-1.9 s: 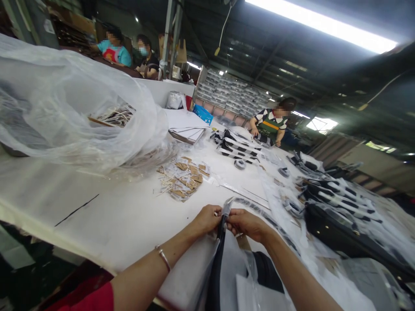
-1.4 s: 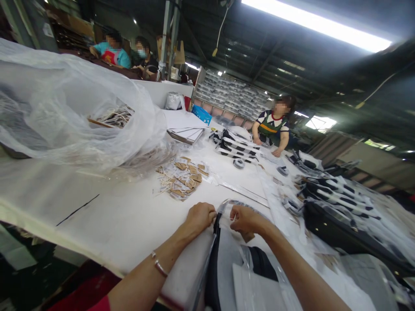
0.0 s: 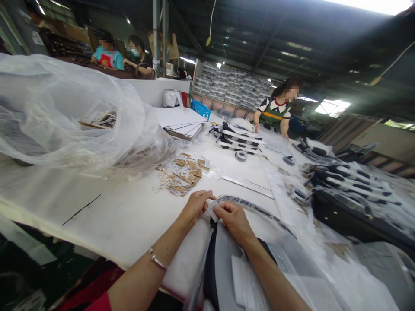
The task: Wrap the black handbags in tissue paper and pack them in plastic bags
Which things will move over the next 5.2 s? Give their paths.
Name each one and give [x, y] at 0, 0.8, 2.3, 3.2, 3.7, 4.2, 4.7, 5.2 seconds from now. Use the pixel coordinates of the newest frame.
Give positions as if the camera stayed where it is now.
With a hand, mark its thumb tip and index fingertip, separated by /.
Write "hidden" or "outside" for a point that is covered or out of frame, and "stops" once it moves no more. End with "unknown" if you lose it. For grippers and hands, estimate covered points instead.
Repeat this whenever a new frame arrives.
black handbag wrapped in tissue: [243, 272] [244, 273] [239, 269] [245, 273] [264, 269] [264, 261] [248, 230] [249, 235]
brown hang tag in clear sleeve: [213, 210] [218, 207] [211, 221] [197, 206] stops
left hand: [213, 191]/[215, 200] [218, 205]/[222, 198] [216, 209]/[211, 213] [156, 187]/[156, 191] [227, 208]/[224, 193] [231, 201]/[236, 196] [233, 201]/[235, 202] [229, 208]/[232, 205]
right hand: [215, 207]/[217, 215] [219, 206]/[218, 208] [216, 212]/[210, 209] [217, 211]/[211, 211] [236, 197]/[232, 193] [285, 220]/[281, 220] [253, 173]/[251, 168] [236, 161]/[237, 158]

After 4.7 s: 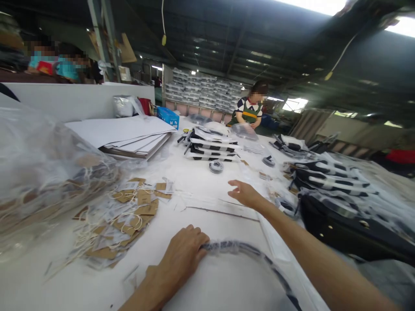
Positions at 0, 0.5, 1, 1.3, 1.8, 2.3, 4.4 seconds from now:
black handbag wrapped in tissue: [227, 307] outside outside outside outside outside hidden
coiled strap in plastic wrap: [217, 166] [215, 169] [221, 192] [234, 233] [222, 280] stops
left hand: [203, 249]/[208, 247] [202, 257]/[206, 250] [203, 247]/[208, 246] [204, 248]/[209, 244] [204, 248]/[208, 244] [203, 246]/[208, 242] [196, 238]/[203, 249]
right hand: [230, 194]/[228, 185] [211, 176]/[213, 171] [220, 199]/[226, 205] [230, 242]/[246, 260] [258, 255]/[256, 257] [283, 287]/[291, 306] unknown

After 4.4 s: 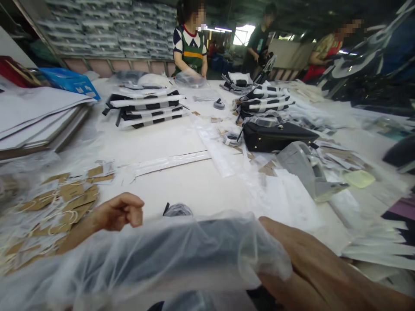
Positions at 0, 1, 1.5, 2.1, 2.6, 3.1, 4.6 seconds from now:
black handbag wrapped in tissue: hidden outside outside [183, 277] [175, 269] [181, 259] [187, 242]
coiled strap in plastic wrap: [178, 213] [178, 213] [178, 213] [180, 221] [168, 216] [171, 205] [156, 214]
left hand: [114, 203]/[144, 205] outside/[205, 302] [37, 233]/[74, 223] [142, 209]/[148, 196] [142, 205]/[152, 195] [139, 208]/[154, 200] [137, 210]/[145, 203]

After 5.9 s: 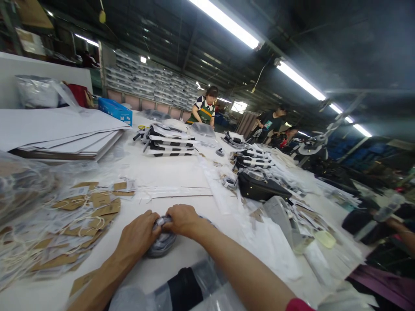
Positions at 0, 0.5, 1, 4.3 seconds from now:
black handbag wrapped in tissue: [185, 289] [195, 279] [192, 289] [214, 250]

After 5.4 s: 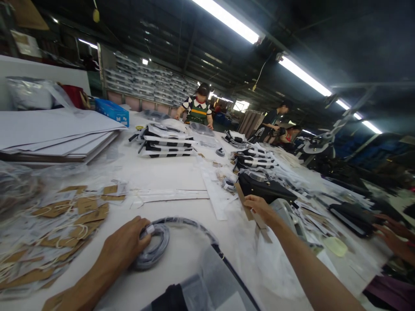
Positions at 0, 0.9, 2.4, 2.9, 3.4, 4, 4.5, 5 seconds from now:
black handbag wrapped in tissue: [188, 295] [180, 302] outside [160, 306] [157, 306] outside outside outside
coiled strap in plastic wrap: [151, 245] [151, 245] [152, 245] [151, 235] [152, 233] [150, 245] stops
brown cardboard strip: [246, 203] [247, 201] [164, 239] [136, 295] [109, 309] [161, 243] [159, 247] [159, 232]
left hand: [145, 232]/[148, 229] [144, 233]/[149, 229] [144, 235]/[147, 231] [142, 232]/[147, 229] [141, 233]/[146, 229] [142, 234]/[147, 230] [145, 234]/[146, 232] [146, 242]/[146, 234]
right hand: [246, 203]/[243, 205] [238, 201]/[238, 195] [163, 243]/[157, 249] [148, 257]/[142, 255] [136, 278]/[138, 271] [158, 240]/[156, 245] [156, 233]/[157, 239] [159, 232]/[159, 236]

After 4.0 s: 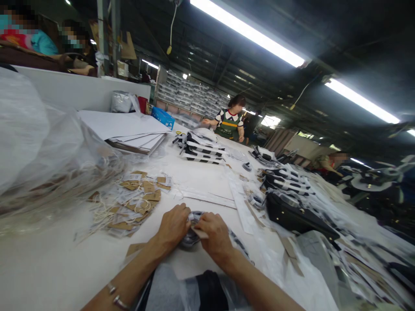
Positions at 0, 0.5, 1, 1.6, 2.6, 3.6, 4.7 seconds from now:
black handbag wrapped in tissue: [204, 292] [206, 299] [206, 301] [210, 298] stops
brown cardboard strip: [200, 232] [198, 236] [197, 224] [196, 226] [197, 213] [198, 218] [195, 223]
left hand: [186, 220]/[188, 218] [188, 221]/[188, 220] [188, 228]/[188, 222] [190, 223]/[193, 218] [194, 226]/[198, 217] [196, 219]/[195, 222] [198, 208]/[194, 224]
right hand: [199, 229]/[197, 233] [197, 223]/[196, 229] [197, 223]/[197, 227] [202, 208]/[207, 219] [198, 209]/[199, 204] [192, 210]/[193, 211] [196, 227]/[192, 219]

